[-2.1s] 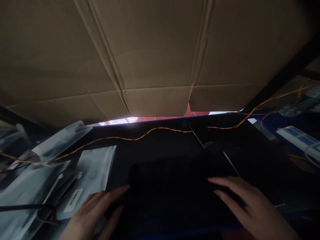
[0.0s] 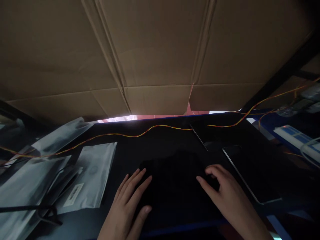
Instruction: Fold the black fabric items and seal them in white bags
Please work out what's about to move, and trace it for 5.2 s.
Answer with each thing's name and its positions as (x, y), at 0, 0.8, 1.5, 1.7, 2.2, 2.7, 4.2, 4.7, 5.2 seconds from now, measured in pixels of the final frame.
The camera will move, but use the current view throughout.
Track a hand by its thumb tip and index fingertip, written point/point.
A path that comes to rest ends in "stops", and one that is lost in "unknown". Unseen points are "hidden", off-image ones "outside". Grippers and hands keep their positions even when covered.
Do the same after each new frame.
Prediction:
black fabric item: (173, 181) (170, 174) (183, 184) (185, 195) (175, 186) (166, 181) (151, 187) (155, 187) (159, 186)
frosted white zip bag with barcode label: (90, 177) (90, 177) (110, 182) (114, 184) (135, 176) (136, 176) (146, 195) (151, 197) (156, 197)
left hand: (145, 203)/(151, 179) (164, 202)/(168, 178) (120, 196)/(123, 179) (122, 203)/(128, 192) (144, 196)/(151, 196) (145, 195)/(153, 184) (162, 227)/(155, 176) (167, 239)/(160, 179) (164, 234)/(162, 181)
right hand: (201, 175)/(204, 176) (176, 188)/(162, 173) (178, 231)/(170, 195) (186, 233)/(173, 220) (193, 202)/(175, 181) (170, 196)/(155, 187) (151, 213)/(139, 196) (150, 215)/(136, 190) (150, 225)/(143, 206)

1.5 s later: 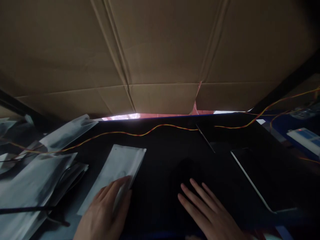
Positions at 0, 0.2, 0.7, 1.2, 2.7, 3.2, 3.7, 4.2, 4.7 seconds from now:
black fabric item: (189, 187) (192, 198) (183, 190) (172, 182) (157, 188) (161, 188) (165, 188) (164, 196) (161, 198)
frosted white zip bag with barcode label: (115, 181) (119, 183) (140, 176) (142, 177) (152, 197) (158, 199) (162, 199) (159, 200) (158, 201)
left hand: (125, 195)/(128, 178) (127, 203)/(133, 192) (150, 197)/(156, 197) (151, 196)/(159, 185) (168, 230)/(161, 177) outside/(166, 181) (170, 237)/(168, 183) (173, 236)/(161, 180) (171, 237)/(167, 175)
right hand: (184, 235)/(176, 197) (192, 238)/(179, 223) (202, 207)/(184, 185) (176, 199)/(160, 188) (157, 215)/(144, 197) (156, 218)/(142, 191) (156, 228)/(149, 207) (178, 206)/(168, 190) (174, 211)/(163, 196)

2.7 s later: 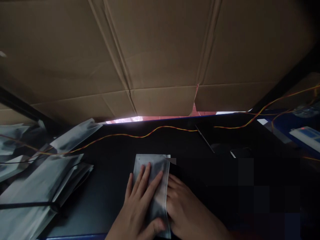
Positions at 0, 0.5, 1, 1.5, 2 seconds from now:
black fabric item: (156, 187) (160, 187) (164, 186) (163, 195) (161, 197)
frosted white zip bag with barcode label: (151, 195) (157, 195) (162, 196) (159, 197) (159, 198)
left hand: (167, 227)/(160, 176) (172, 239)/(165, 180) (169, 235)/(167, 182) (172, 232)/(160, 179) (170, 234)/(165, 174)
right hand: (156, 213)/(144, 195) (155, 214)/(142, 189) (155, 224)/(149, 205) (177, 204)/(167, 188) (173, 209)/(163, 194)

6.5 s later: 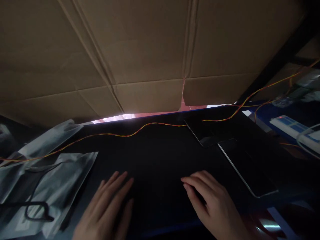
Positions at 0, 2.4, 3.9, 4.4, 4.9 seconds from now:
black fabric item: hidden (140, 189) hidden hidden (162, 196)
frosted white zip bag with barcode label: (58, 192) (136, 197) (136, 210) (142, 208) (141, 206)
left hand: (121, 202)/(131, 181) (141, 209)/(138, 184) unknown
right hand: (188, 184)/(179, 181) (169, 185)/(168, 162) (168, 186)/(166, 191) (174, 166)/(168, 169) (164, 202)/(160, 174)

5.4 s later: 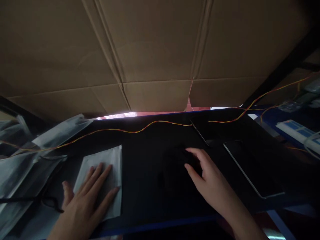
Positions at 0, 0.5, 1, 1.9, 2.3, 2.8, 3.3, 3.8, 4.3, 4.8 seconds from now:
black fabric item: (179, 172) (169, 175) (177, 185) (170, 189) (164, 195) (162, 186) (165, 189) (165, 185) (164, 183) (165, 181)
frosted white zip bag with barcode label: (99, 185) (70, 188) stops
left hand: (110, 188)/(111, 167) (139, 206)/(150, 192) (138, 210)/(143, 207) (121, 203)/(137, 186) (127, 190)/(135, 188) (138, 195)/(146, 179) (142, 207)/(146, 174) (138, 187)/(139, 158) (149, 196)/(152, 165) (152, 191)/(151, 162)
right hand: (187, 164)/(185, 150) (172, 177)/(168, 173) (222, 173)/(218, 166) (213, 184)/(199, 171) (182, 164)/(183, 167) (190, 180)/(182, 168) (194, 176)/(182, 160) (211, 199)/(195, 158) (182, 185)/(179, 156) (188, 181)/(183, 153)

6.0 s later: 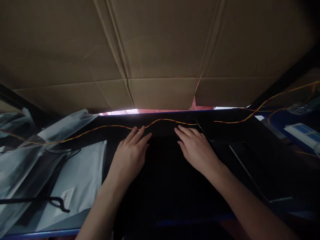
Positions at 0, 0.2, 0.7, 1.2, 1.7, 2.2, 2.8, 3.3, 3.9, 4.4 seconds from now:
black fabric item: (162, 177) (162, 177) (169, 185) (171, 183) (178, 180) (179, 178) (169, 176) (171, 176) (175, 178) (166, 176)
left hand: (146, 145)/(151, 134) (140, 141)/(147, 136) (131, 208)/(141, 185) unknown
right hand: (180, 141)/(174, 132) (181, 137)/(174, 136) (209, 197)/(198, 172) (216, 172)/(209, 165) (225, 172)/(231, 163) (228, 167)/(231, 164) (189, 183)/(176, 171) (189, 183)/(177, 165) (205, 171)/(215, 180) (175, 195)/(163, 189)

